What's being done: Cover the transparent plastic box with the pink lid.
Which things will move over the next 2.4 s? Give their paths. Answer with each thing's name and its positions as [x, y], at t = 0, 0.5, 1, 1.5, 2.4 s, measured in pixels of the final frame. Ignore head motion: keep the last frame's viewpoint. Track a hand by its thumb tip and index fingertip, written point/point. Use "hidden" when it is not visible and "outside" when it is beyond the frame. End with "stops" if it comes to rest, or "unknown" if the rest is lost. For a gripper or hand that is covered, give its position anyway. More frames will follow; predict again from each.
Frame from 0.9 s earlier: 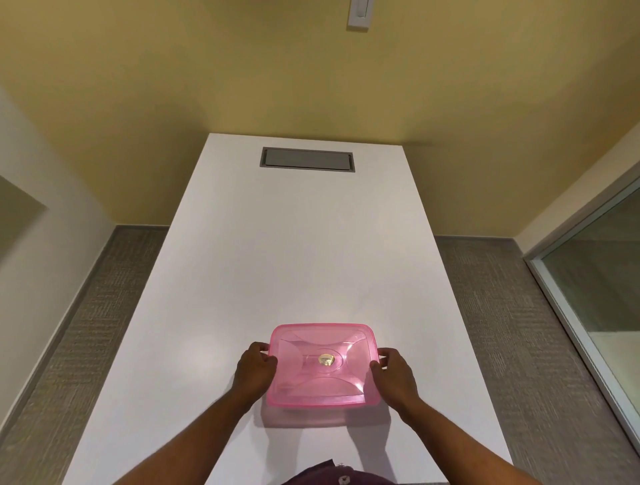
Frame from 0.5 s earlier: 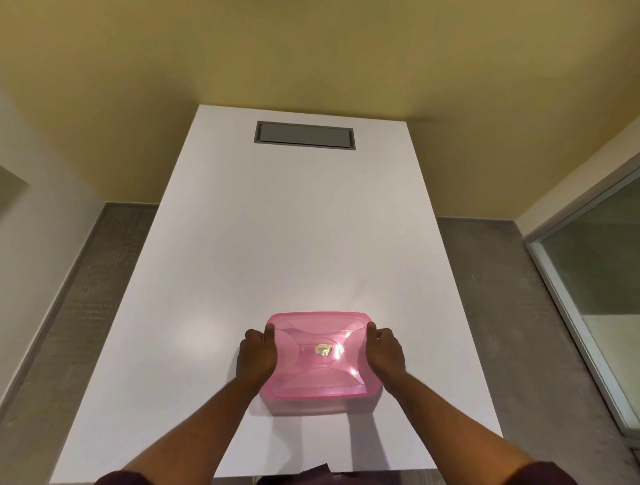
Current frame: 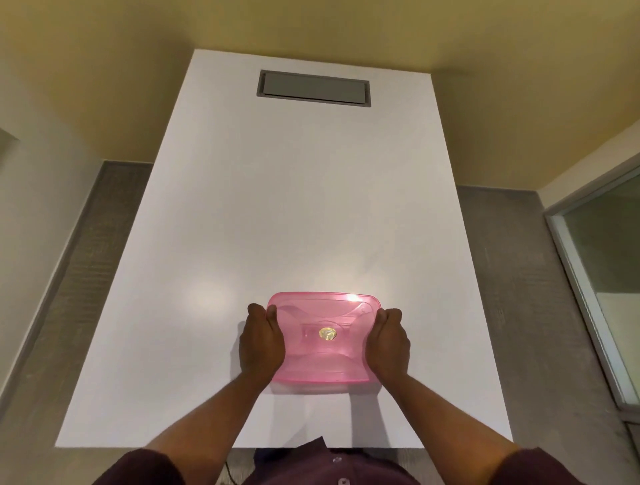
pink plastic lid: [325, 337] [325, 339] [324, 341] [324, 340] [315, 263]
transparent plastic box: [325, 348] [324, 350] [324, 352] [324, 351] [315, 276]
left hand: [269, 308]/[265, 324] [269, 311]/[266, 325] [270, 324]/[266, 327] [267, 324]/[267, 326] [260, 244]/[264, 244]
right hand: [386, 313]/[383, 327] [384, 313]/[383, 327] [382, 314]/[382, 332] [382, 313]/[379, 329] [363, 244]/[358, 252]

